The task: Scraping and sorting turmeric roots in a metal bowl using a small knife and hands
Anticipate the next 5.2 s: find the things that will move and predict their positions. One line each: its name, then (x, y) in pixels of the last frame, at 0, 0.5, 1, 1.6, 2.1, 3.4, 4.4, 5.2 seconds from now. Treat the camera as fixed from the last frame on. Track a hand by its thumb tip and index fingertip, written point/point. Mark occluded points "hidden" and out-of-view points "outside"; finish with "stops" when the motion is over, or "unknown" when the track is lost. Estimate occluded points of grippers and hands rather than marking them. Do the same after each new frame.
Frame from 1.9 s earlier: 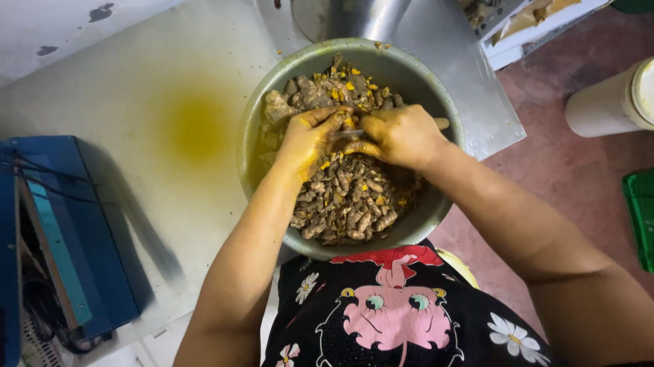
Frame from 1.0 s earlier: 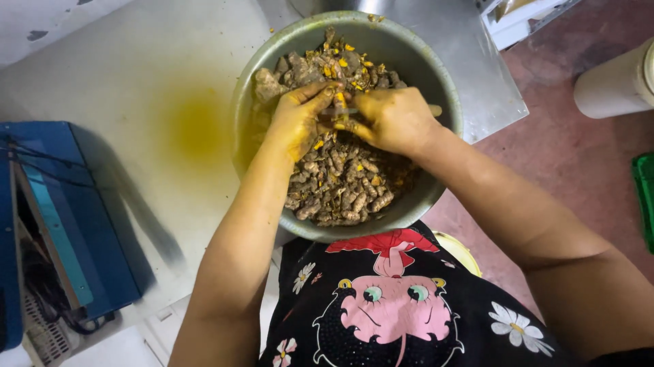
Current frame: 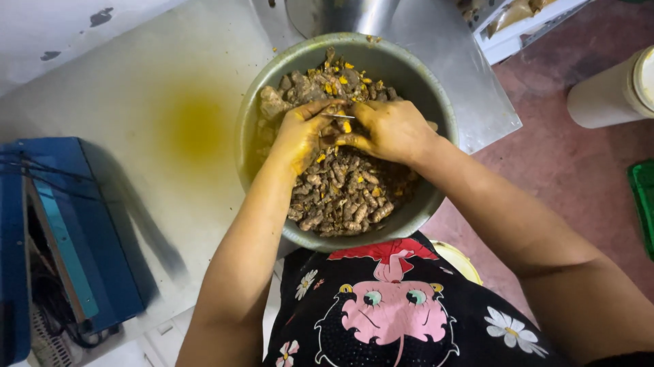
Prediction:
small knife with wooden handle: (372, 120) (370, 113) (367, 117) (371, 127) (371, 134) (374, 121) (374, 114) (370, 125)
small slender turmeric piece: (344, 124) (338, 122) (337, 126) (336, 121) (338, 123) (333, 120) (331, 110) (330, 107)
left hand: (336, 105)/(340, 101) (336, 109)/(339, 96) (337, 111)/(338, 100) (337, 106)/(340, 100) (335, 108)/(339, 100) (332, 117)/(334, 96) (332, 107)/(332, 89) (327, 107)/(329, 90)
right hand: (342, 140)/(360, 120) (342, 145)/(359, 109) (333, 145)/(352, 113) (336, 141)/(347, 118) (341, 143)/(355, 131) (334, 132)/(349, 111) (335, 133)/(355, 107) (334, 133)/(345, 112)

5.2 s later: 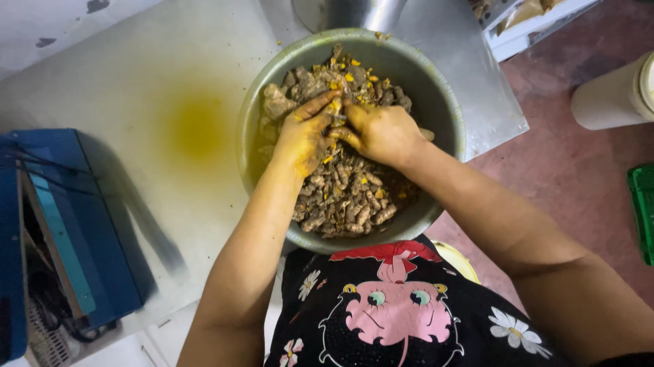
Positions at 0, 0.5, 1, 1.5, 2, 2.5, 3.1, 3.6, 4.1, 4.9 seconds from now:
small knife with wooden handle: (376, 127) (376, 126) (373, 138) (363, 171) (364, 156) (362, 103) (360, 117) (361, 114) (360, 122) hidden
small slender turmeric piece: (335, 108) (337, 110) (333, 113) (331, 148) (333, 144) (337, 105) (327, 99) (330, 104) (332, 106) (339, 114)
left hand: (333, 108)/(335, 91) (340, 106)/(339, 93) (326, 104)/(326, 92) (326, 158)/(323, 140) (329, 148)/(326, 128) (335, 106)/(330, 91) (324, 99)/(323, 83) (326, 101)/(327, 87) (324, 104)/(325, 92) (337, 111)/(336, 98)
right hand: (339, 135)/(350, 113) (340, 131)/(349, 117) (363, 140)/(365, 124) (340, 170)/(332, 138) (338, 155)/(335, 139) (337, 99)/(332, 82) (341, 123)/(344, 88) (338, 114)/(339, 106) (338, 129)/(333, 102) (337, 91)/(342, 87)

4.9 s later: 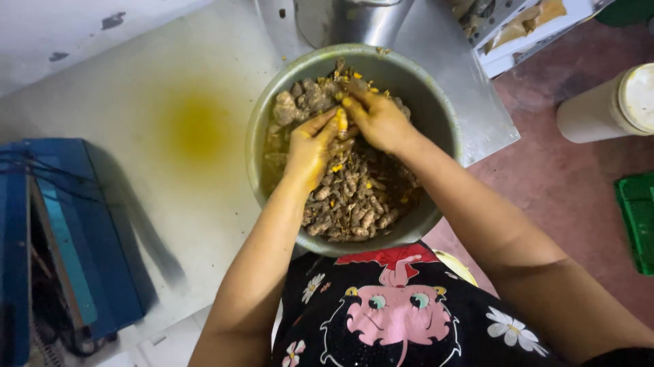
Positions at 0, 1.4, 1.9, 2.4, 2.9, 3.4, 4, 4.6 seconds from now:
small knife with wooden handle: hidden (374, 128) (364, 139) (368, 118) (370, 120) (366, 125) (369, 127) (372, 130)
right hand: (341, 98)/(345, 95) (355, 123)/(353, 100) (342, 134)/(339, 110) (347, 110)/(349, 99) (345, 123)/(339, 106) (351, 117)/(348, 107) (345, 129)/(337, 104) (353, 126)/(346, 104)

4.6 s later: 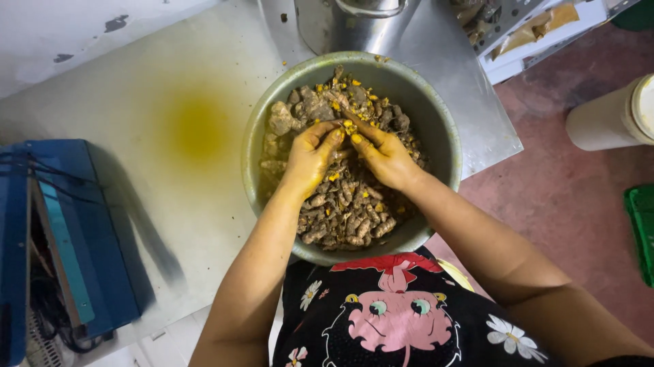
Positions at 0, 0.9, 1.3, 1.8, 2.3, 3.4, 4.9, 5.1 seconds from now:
small knife with wooden handle: (370, 141) (375, 150) (384, 159) (373, 149) (379, 133) (388, 139) (381, 127) (379, 140)
left hand: (340, 131)/(343, 124) (348, 135)/(344, 123) (355, 145)/(347, 132) (347, 140)/(330, 123) (352, 133)/(341, 119) (364, 141)/(351, 127) (360, 138)/(348, 124) (357, 151)/(350, 124)
right hand: (351, 136)/(344, 113) (363, 132)/(354, 125) (367, 115)/(363, 113) (353, 141)/(342, 124) (356, 135)/(346, 104) (365, 123)/(361, 117) (363, 124)/(357, 108) (355, 138)/(352, 113)

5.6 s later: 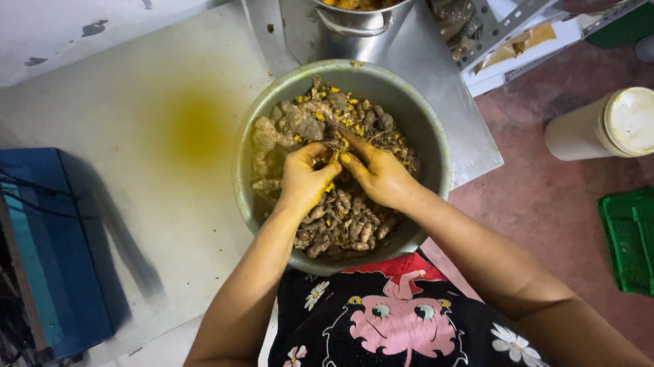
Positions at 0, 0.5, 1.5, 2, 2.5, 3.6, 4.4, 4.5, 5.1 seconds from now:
small knife with wooden handle: (364, 161) (369, 159) (378, 178) (367, 168) (367, 163) (399, 163) stops
left hand: (342, 163)/(334, 145) (345, 161)/(334, 143) (339, 149)/(332, 141) (328, 150)/(330, 142) (335, 151)/(332, 141) unknown
right hand: (339, 155)/(337, 133) (346, 146)/(344, 140) (356, 144)/(354, 137) (341, 148)/(339, 137) (345, 156)/(344, 140) (386, 115)/(366, 125) (389, 107)/(384, 136) (390, 108)/(382, 134) (384, 108)/(383, 134)

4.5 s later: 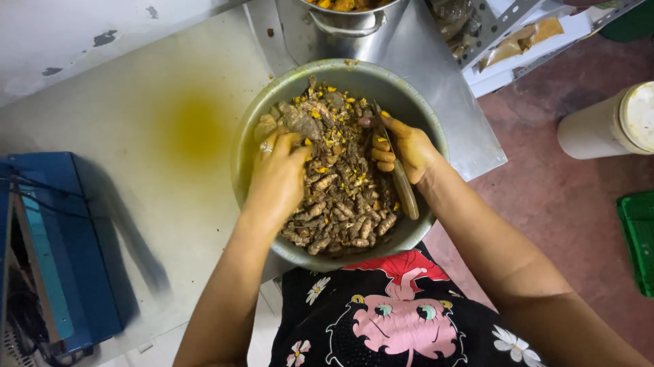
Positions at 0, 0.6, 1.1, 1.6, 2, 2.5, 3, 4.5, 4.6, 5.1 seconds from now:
small knife with wooden handle: (394, 163) (391, 164) (392, 160) (394, 148) (384, 137) (383, 130) (388, 135) (363, 145) (361, 148) (371, 176)
thick knobby unpeeled turmeric root: hidden hidden (275, 126) (343, 121) (342, 135) (333, 131) (338, 132) (330, 138) stops
left hand: (306, 167)/(313, 154) (306, 137)/(292, 121) (284, 130)/(285, 128) (339, 106)/(337, 102) (344, 108)/(347, 111) (332, 103)/(338, 111) (336, 107)/(342, 114) (301, 102)/(348, 108) (307, 106)/(345, 109) (301, 111)/(354, 109)
right hand: (382, 108)/(375, 133) (376, 108)/(376, 134) (376, 105)/(375, 131) (378, 114)/(372, 121) (364, 117)/(373, 114) (335, 150)/(360, 123) (337, 151)/(360, 137) (327, 161)/(352, 135) (329, 156)/(352, 138) (339, 150)/(343, 153)

